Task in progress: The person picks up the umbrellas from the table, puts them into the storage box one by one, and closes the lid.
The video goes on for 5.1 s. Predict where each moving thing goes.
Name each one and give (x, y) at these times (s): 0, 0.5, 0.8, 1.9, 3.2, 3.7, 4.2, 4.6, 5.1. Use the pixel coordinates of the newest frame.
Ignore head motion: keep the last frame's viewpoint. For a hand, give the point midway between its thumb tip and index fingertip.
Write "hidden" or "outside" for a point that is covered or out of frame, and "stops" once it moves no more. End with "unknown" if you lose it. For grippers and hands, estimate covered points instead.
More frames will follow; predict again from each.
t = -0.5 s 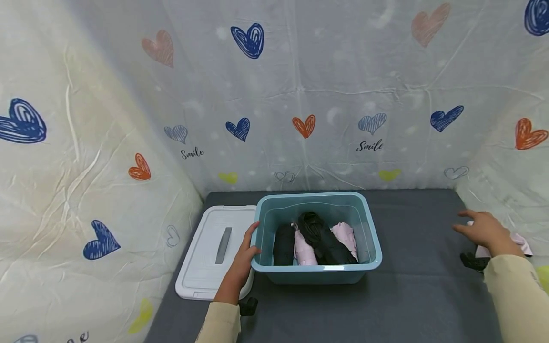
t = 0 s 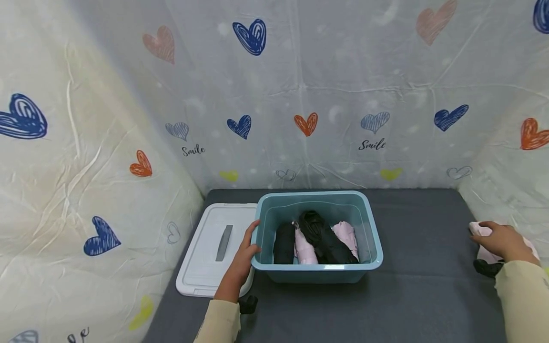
pink folded umbrella: (502, 244) (495, 244) (491, 244) (483, 248) (436, 233) (417, 223) (405, 217) (388, 213) (368, 211)

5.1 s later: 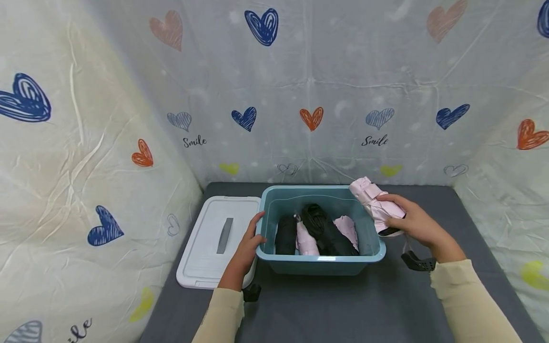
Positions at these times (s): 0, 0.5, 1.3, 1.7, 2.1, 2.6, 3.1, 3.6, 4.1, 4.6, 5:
pink folded umbrella: (376, 205) (358, 206) (336, 210) (325, 209) (312, 210) (304, 216) (303, 220) (301, 230) stops
right hand: (363, 209) (346, 209) (325, 211) (315, 211) (303, 212) (294, 216) (291, 219) (286, 224) (294, 220) (304, 220) (314, 220)

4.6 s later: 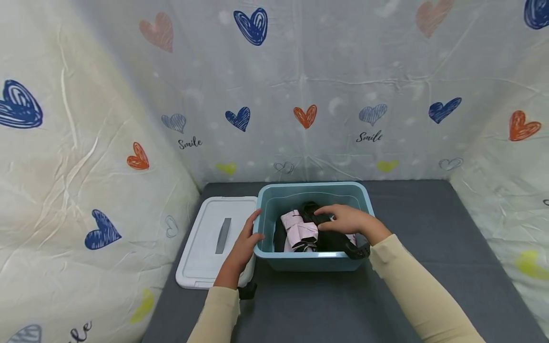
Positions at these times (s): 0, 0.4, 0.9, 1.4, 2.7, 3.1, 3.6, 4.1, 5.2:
white box lid with gray handle: (220, 241) (220, 241) (220, 241) (220, 241) (220, 241) (220, 241) (220, 240) (220, 240) (210, 220)
left hand: (246, 220) (242, 216) (230, 213) (220, 217) (211, 223) (211, 224) (211, 230) (211, 232) (197, 210)
right hand: (300, 218) (309, 217) (319, 223) (327, 231) (339, 252) (339, 253) (340, 255) (342, 256) (346, 255)

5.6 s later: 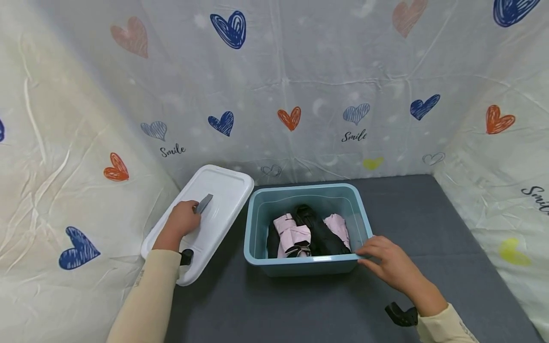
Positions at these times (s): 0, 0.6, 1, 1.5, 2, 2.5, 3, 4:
white box lid with gray handle: (199, 218) (214, 209) (234, 211) (254, 217) (269, 222) (283, 223) (298, 223) (312, 223)
left hand: (184, 208) (200, 199) (219, 202) (239, 208) (254, 214) (269, 214) (283, 213) (296, 213)
right hand: (339, 256) (344, 257) (345, 258) (346, 257) (346, 255) (347, 255) stops

